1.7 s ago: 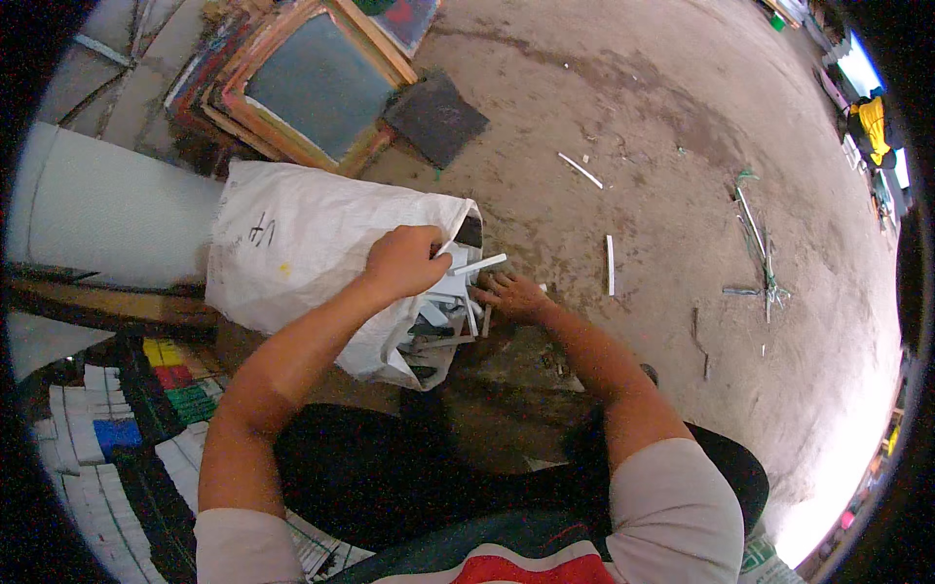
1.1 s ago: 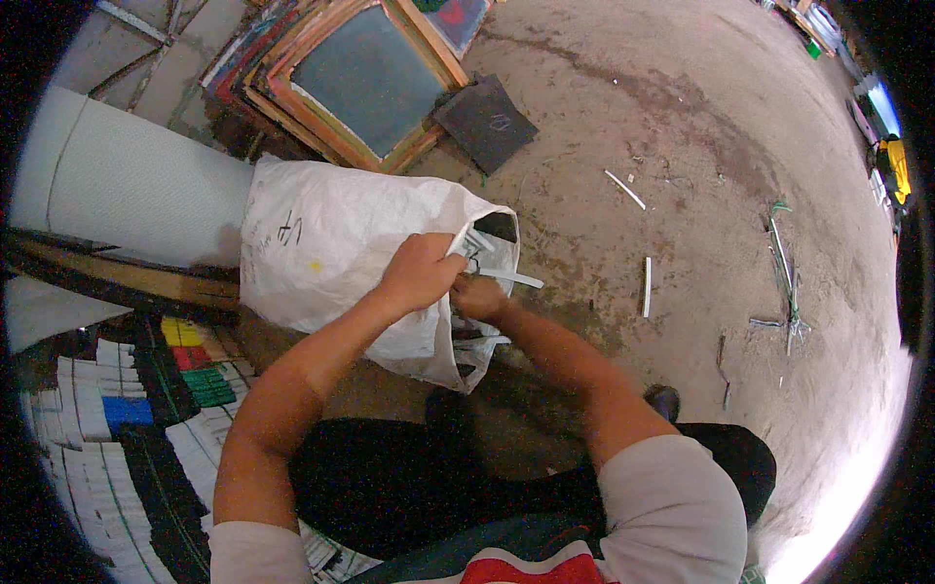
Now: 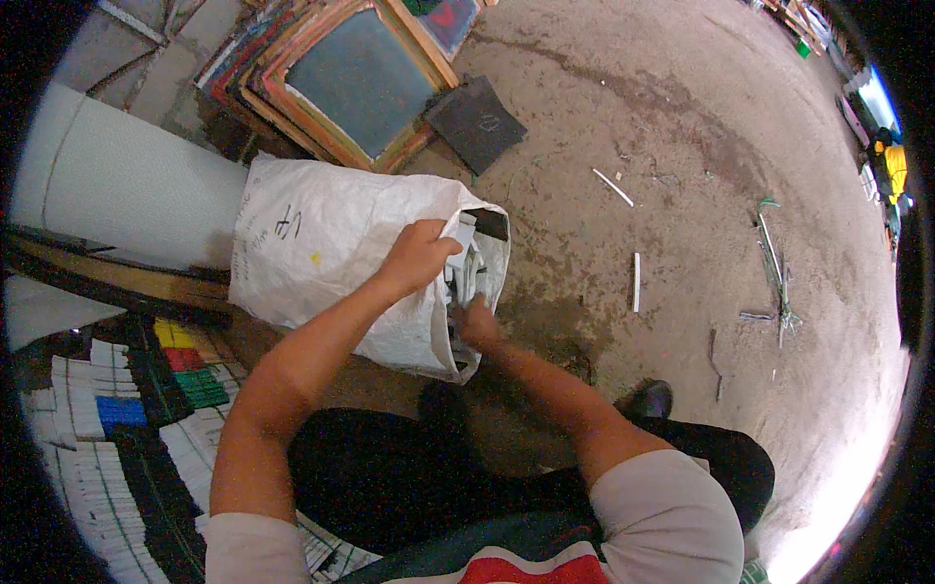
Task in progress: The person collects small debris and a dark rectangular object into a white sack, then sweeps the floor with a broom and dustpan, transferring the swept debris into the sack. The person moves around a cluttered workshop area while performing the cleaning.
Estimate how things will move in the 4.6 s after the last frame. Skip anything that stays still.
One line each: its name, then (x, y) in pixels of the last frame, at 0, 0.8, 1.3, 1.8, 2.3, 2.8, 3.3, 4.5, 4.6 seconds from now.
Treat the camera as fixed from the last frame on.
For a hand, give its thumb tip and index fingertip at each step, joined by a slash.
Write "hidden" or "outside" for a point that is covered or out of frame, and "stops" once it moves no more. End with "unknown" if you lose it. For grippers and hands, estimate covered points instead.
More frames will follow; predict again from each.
white woven sack: (361, 263) (368, 260) (377, 254) (374, 248) (370, 255) (362, 255) (364, 254) (339, 230) (322, 230)
white offcut strip: (637, 282) (637, 282) (646, 254) (616, 189) (488, 342) hidden hidden hidden hidden
thin white offcut strip: (614, 187) (614, 187) (614, 187) (609, 182) (482, 334) hidden hidden hidden hidden
left hand: (456, 245)/(453, 245) (463, 248)/(457, 244) (467, 247)/(458, 245) (465, 261)/(453, 254) (473, 255)/(456, 250) (474, 266)/(459, 257) (482, 259)/(460, 254) (344, 267)/(335, 270) (293, 257)/(286, 261)
right hand: (452, 310)/(479, 302) (496, 274)/(520, 278) (629, 259)/(643, 253) (611, 211)/(616, 198) (512, 335)/(502, 324) (459, 329)/(451, 318) (411, 290)/(407, 272) (465, 259)/(479, 245) (457, 254)/(469, 237)

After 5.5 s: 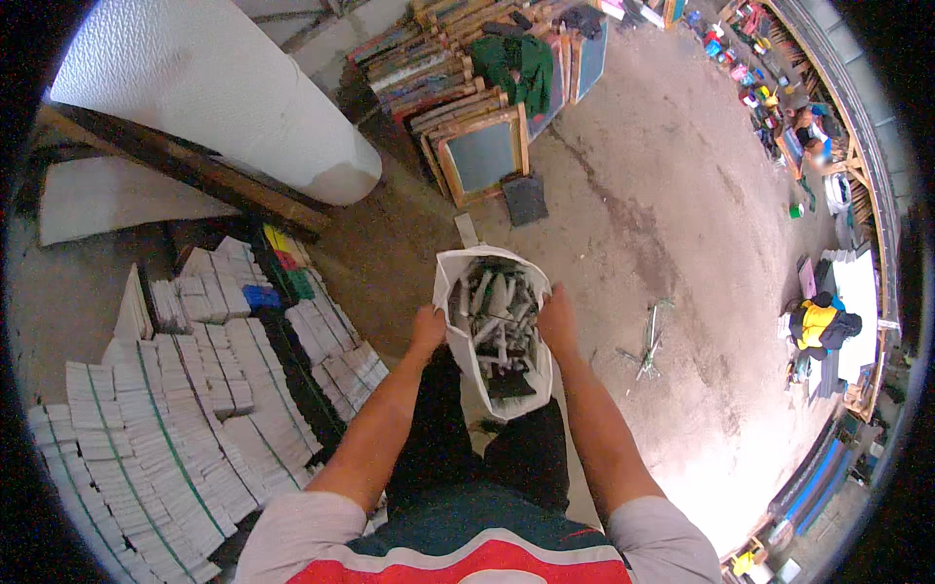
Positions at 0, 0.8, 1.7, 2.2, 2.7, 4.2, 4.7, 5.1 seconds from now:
white woven sack: (494, 328) (523, 326) (440, 375) (380, 428) (372, 427) (404, 405) (426, 407) (408, 371)
left hand: (438, 312)/(435, 313) (467, 363)/(460, 335) (403, 423)/(398, 418) (362, 467)/(355, 463) (379, 447)/(363, 443) (472, 387)/(459, 385) (474, 446)/(465, 449) (367, 432)/(358, 429)
right hand: (543, 296)/(550, 287) (565, 339)/(563, 328) (475, 371)/(466, 360) (410, 432)/(401, 424) (399, 439)/(393, 432) (430, 364)/(403, 363) (426, 360)/(419, 361) (456, 381)/(449, 373)

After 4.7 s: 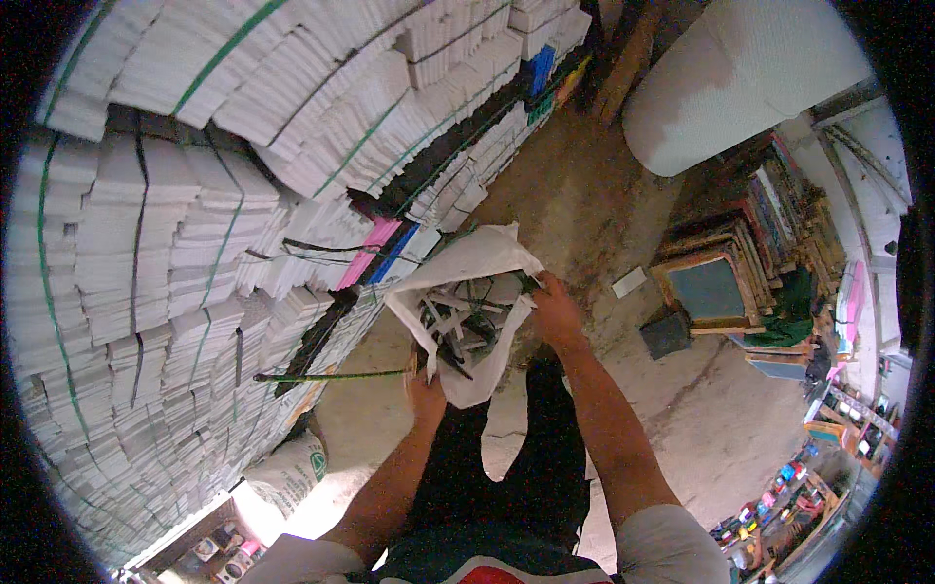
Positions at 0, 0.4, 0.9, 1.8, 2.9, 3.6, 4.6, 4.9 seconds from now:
white woven sack: (465, 307) (516, 285) (503, 265) (454, 233) (486, 225) stops
white rectangular piece: (628, 282) (628, 282) (628, 282) (628, 282) (628, 282) (632, 278) (448, 204) (448, 204)
left hand: (435, 375)/(425, 363) (431, 258)/(427, 243) (483, 322)/(457, 306) (375, 271)/(361, 253) (603, 291)/(600, 273) (596, 295)/(588, 286) (489, 312)/(470, 284) (426, 340)/(403, 322)
right hand: (540, 307)/(536, 297) (529, 353)/(537, 341) (501, 339)/(524, 325) (508, 285)/(519, 286) (612, 301)/(623, 310) (621, 291)/(628, 295) (484, 257)/(503, 239) (454, 283)/(465, 254)

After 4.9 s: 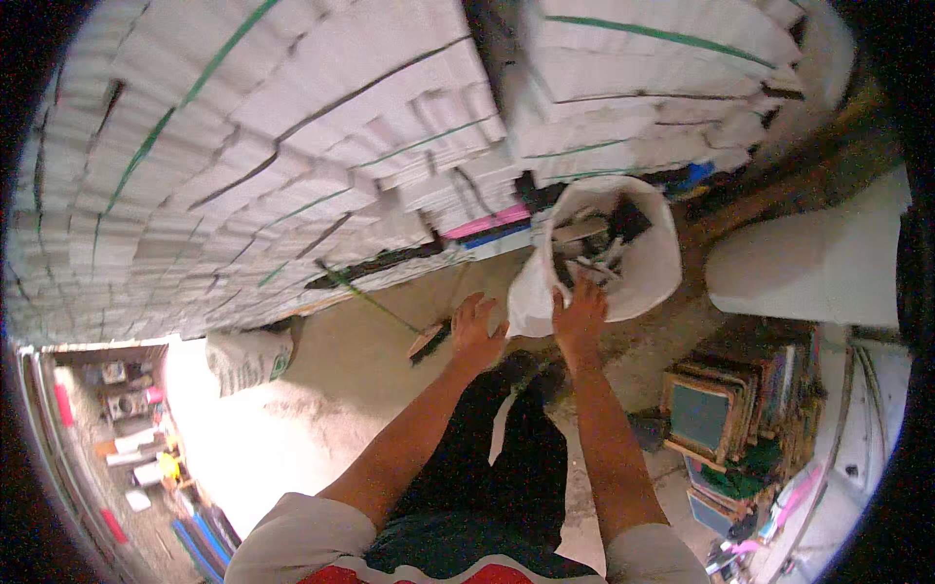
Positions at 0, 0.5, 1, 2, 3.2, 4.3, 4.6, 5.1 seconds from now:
dark square sheet: (647, 431) (647, 431) (647, 431) (647, 431) (647, 431) (642, 433) (641, 428) (709, 432)
green-handled broom: (383, 307) (377, 311) (441, 348) (633, 382) (600, 435) (585, 453) (588, 454) (582, 477)
left hand: (504, 325)/(495, 299) (352, 289)/(335, 285) (436, 366)/(442, 348) (594, 426)/(607, 423) (554, 407)/(558, 403) (646, 416)/(657, 398) (646, 414)/(654, 401) (705, 398)/(706, 390)
right hand: (556, 294)/(577, 277) (415, 320)/(430, 299) (456, 341)/(453, 345) (585, 407)/(589, 406) (540, 463)/(550, 459) (565, 474)/(559, 475) (569, 478)/(561, 477) (554, 495)/(547, 497)

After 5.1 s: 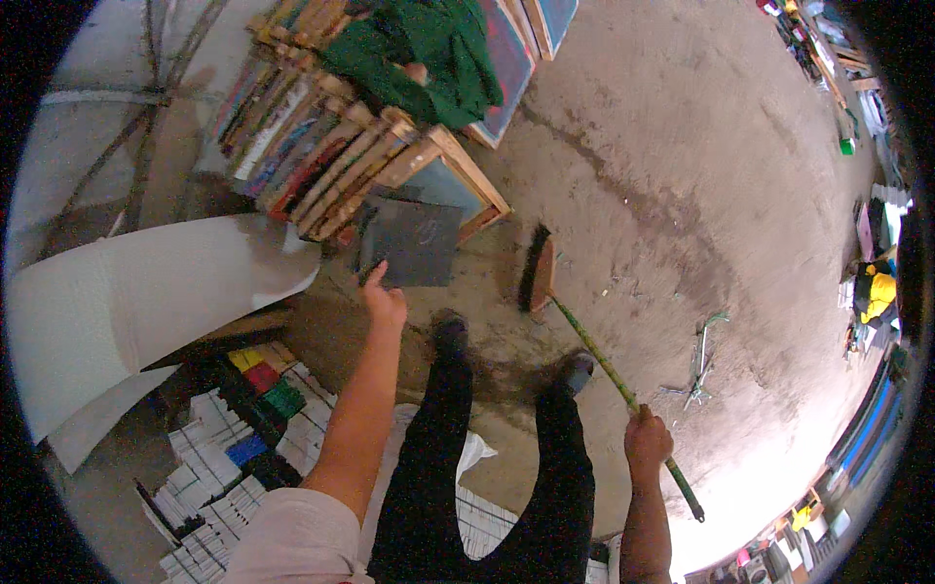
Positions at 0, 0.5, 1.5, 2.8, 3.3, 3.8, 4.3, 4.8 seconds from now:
dark square sheet: (409, 241) (325, 154) stops
green-handled broom: (602, 361) (595, 363) (594, 310) (642, 301) (659, 357) (690, 323) (706, 302) (651, 295)
left hand: (385, 261)/(382, 253) (315, 188)/(331, 194) (488, 362)/(485, 366) (508, 306)/(495, 311) (523, 323)/(508, 325) (581, 358)/(565, 358) (599, 376)/(583, 377) (613, 339)/(594, 349)
right hand: (632, 416)/(640, 411) (613, 415)/(620, 416) (604, 385)/(612, 364) (626, 406)/(632, 388) (627, 428)/(634, 415) (655, 387)/(664, 367) (676, 365)/(681, 346) (600, 410)/(616, 394)

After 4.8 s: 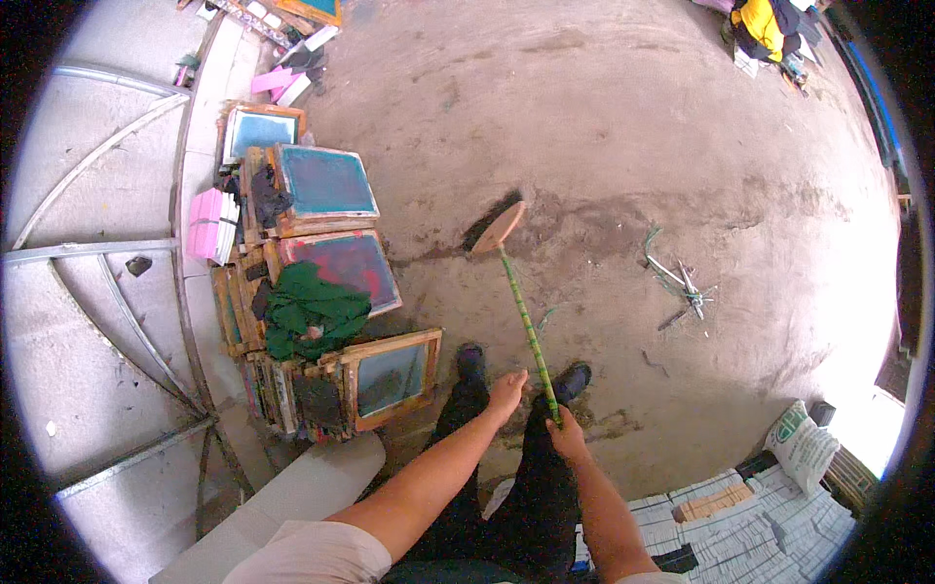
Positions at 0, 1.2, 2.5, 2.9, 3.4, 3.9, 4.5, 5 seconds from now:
green-handled broom: (527, 324) (415, 170) (546, 264) (556, 302) (657, 285) (663, 331) (708, 332) (760, 337)
pile of strapping and strip debris: (681, 288) (681, 288) (681, 288) (681, 288) (681, 288) (694, 292) (697, 298) (703, 312)
left hand: (523, 373)/(523, 385) (432, 298)/(436, 309) (460, 328)/(458, 337) (460, 350)/(455, 354) (506, 381)/(501, 384) (601, 399)/(589, 398) (600, 402)/(588, 403) (616, 404)/(603, 401)
right hand: (549, 420)/(560, 399) (454, 215)/(451, 201) (551, 358)/(557, 339) (554, 376)/(561, 360) (656, 385)/(670, 365) (655, 405)/(665, 385) (692, 402)/(701, 384) (741, 398)/(752, 383)

